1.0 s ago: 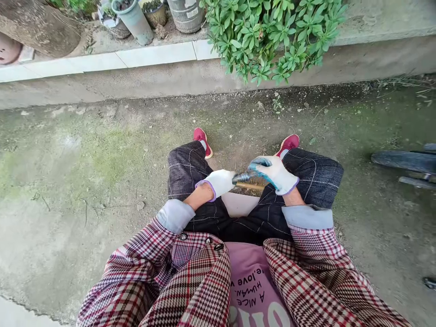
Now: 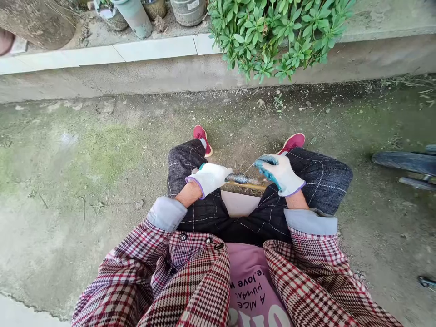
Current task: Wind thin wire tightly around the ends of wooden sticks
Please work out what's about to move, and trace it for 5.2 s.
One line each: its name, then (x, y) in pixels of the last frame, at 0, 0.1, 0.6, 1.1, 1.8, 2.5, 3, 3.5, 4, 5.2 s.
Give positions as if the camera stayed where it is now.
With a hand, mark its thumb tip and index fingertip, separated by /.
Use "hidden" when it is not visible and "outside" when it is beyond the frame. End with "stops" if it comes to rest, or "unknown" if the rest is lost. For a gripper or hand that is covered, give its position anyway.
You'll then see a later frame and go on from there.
wooden stick with thick wire coil: (230, 177) (232, 175) (232, 161) (237, 181) (229, 175) (232, 167) (229, 168) (234, 168) (229, 152) (249, 154)
left hand: (222, 177)/(225, 178) (227, 177)/(227, 177) (227, 165)/(227, 161) (229, 181)/(230, 181) (218, 175)/(224, 174) (228, 171)/(228, 168) (220, 171)/(224, 168) (230, 175)/(228, 177) (241, 153)/(234, 151) (241, 164)/(242, 159)
right hand: (254, 163)/(256, 165) (252, 163)/(254, 165) (238, 173)/(238, 173) (250, 166)/(252, 167) (249, 176)/(249, 176) (241, 175)/(243, 175) (247, 177)/(246, 177) (250, 166)/(250, 165) (241, 167)/(240, 160) (253, 164)/(255, 165)

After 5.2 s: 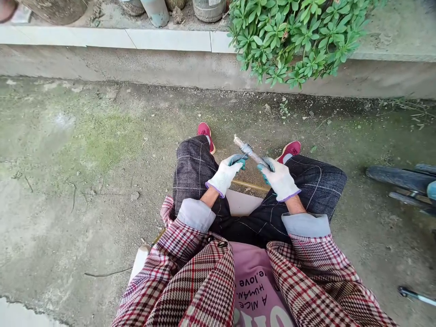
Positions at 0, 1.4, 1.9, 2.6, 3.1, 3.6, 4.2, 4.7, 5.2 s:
wooden stick with thick wire coil: (254, 155) (270, 153) (273, 157) (263, 183) (266, 163) (264, 182) (265, 167) (263, 171) (274, 166)
left hand: (245, 164)/(247, 159) (243, 167)/(245, 167) (257, 166)/(261, 149) (251, 168)/(247, 168) (253, 169)/(253, 170) (249, 171)/(249, 170) (250, 166)/(251, 166) (256, 163)/(250, 161) (259, 161)/(255, 166)
right hand: (258, 166)/(258, 166) (266, 160)/(264, 159) (270, 166)/(271, 164) (267, 191)/(268, 190) (268, 172)/(269, 171) (268, 190)/(270, 187) (268, 174)/(267, 170) (261, 175)/(262, 178) unknown

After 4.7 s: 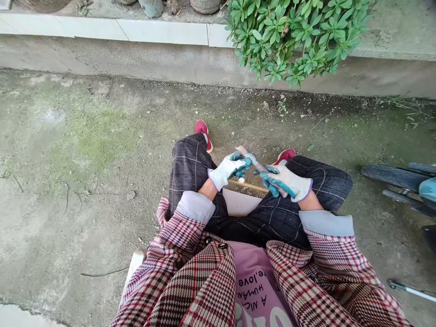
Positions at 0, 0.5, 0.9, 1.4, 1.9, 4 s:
wooden stick with thick wire coil: (262, 170) (272, 166) (282, 162) (294, 161) (314, 155) (271, 169)
wooden stick with little wire: (240, 179) (244, 174) (247, 171) (239, 160) (233, 157) (242, 169)
left hand: (254, 162)/(248, 160) (258, 161)/(254, 165) (255, 177)/(256, 172) (249, 161)/(250, 149) (232, 135)/(241, 147) (263, 157)/(252, 156)

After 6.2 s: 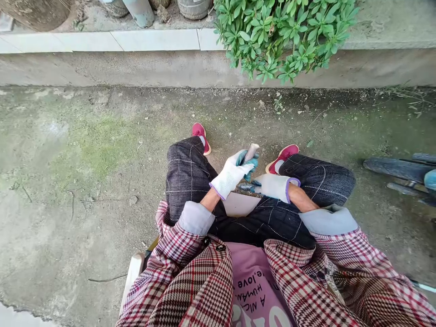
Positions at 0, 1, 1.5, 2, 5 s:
wooden stick with thick wire coil: (260, 188) (267, 177) (271, 169) (261, 179) (282, 161)
wooden stick with little wire: (243, 165) (237, 169) (237, 181) (234, 169) (221, 177)
left hand: (257, 162)/(257, 158) (251, 162)/(249, 159) (242, 160)/(239, 159) (250, 160)/(246, 155) (235, 168)/(234, 159)

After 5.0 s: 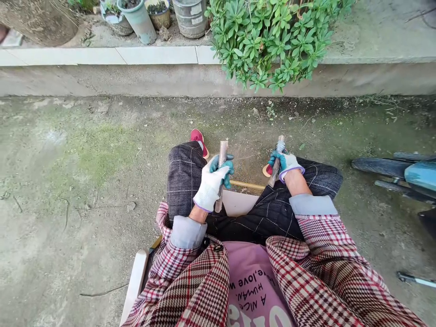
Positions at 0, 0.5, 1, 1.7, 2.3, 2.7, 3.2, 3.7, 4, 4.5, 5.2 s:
wooden stick with thick wire coil: (277, 162) hidden hidden (240, 188) stops
wooden stick with little wire: (221, 175) (220, 176) (225, 175) (215, 173) (239, 189) (230, 161) (226, 172) (225, 180) (224, 171) (221, 165) (230, 157)
left hand: (234, 166)/(232, 158) (238, 172)/(234, 166) (240, 174)/(237, 170) (234, 164)/(229, 160) (247, 199)/(239, 197) (233, 162)/(233, 165) (226, 172)/(226, 171) (231, 186)/(230, 184) (227, 178)/(224, 177) (232, 168)/(229, 163) (235, 164)/(234, 167)

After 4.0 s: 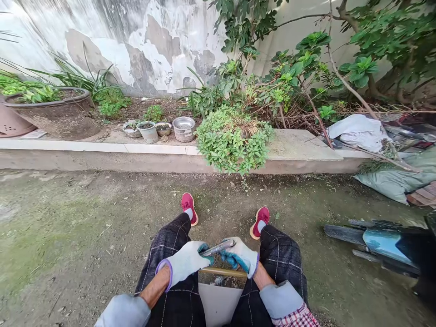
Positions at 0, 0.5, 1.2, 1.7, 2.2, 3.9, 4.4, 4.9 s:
wooden stick with little wire: (203, 254) (201, 246) (210, 236) (219, 253) (222, 246) hidden (219, 254) hidden
left hand: (207, 265)/(204, 263) (212, 249)/(209, 242) (215, 244)/(214, 248) (218, 254)/(220, 255) (229, 254)/(228, 254) unknown
right hand: (219, 252)/(222, 255) (215, 257)/(217, 261) (223, 248)/(224, 252) (233, 253)/(234, 257) (233, 236)/(236, 244) (223, 248)/(225, 253) (232, 243)/(235, 247) (227, 239)/(230, 242)

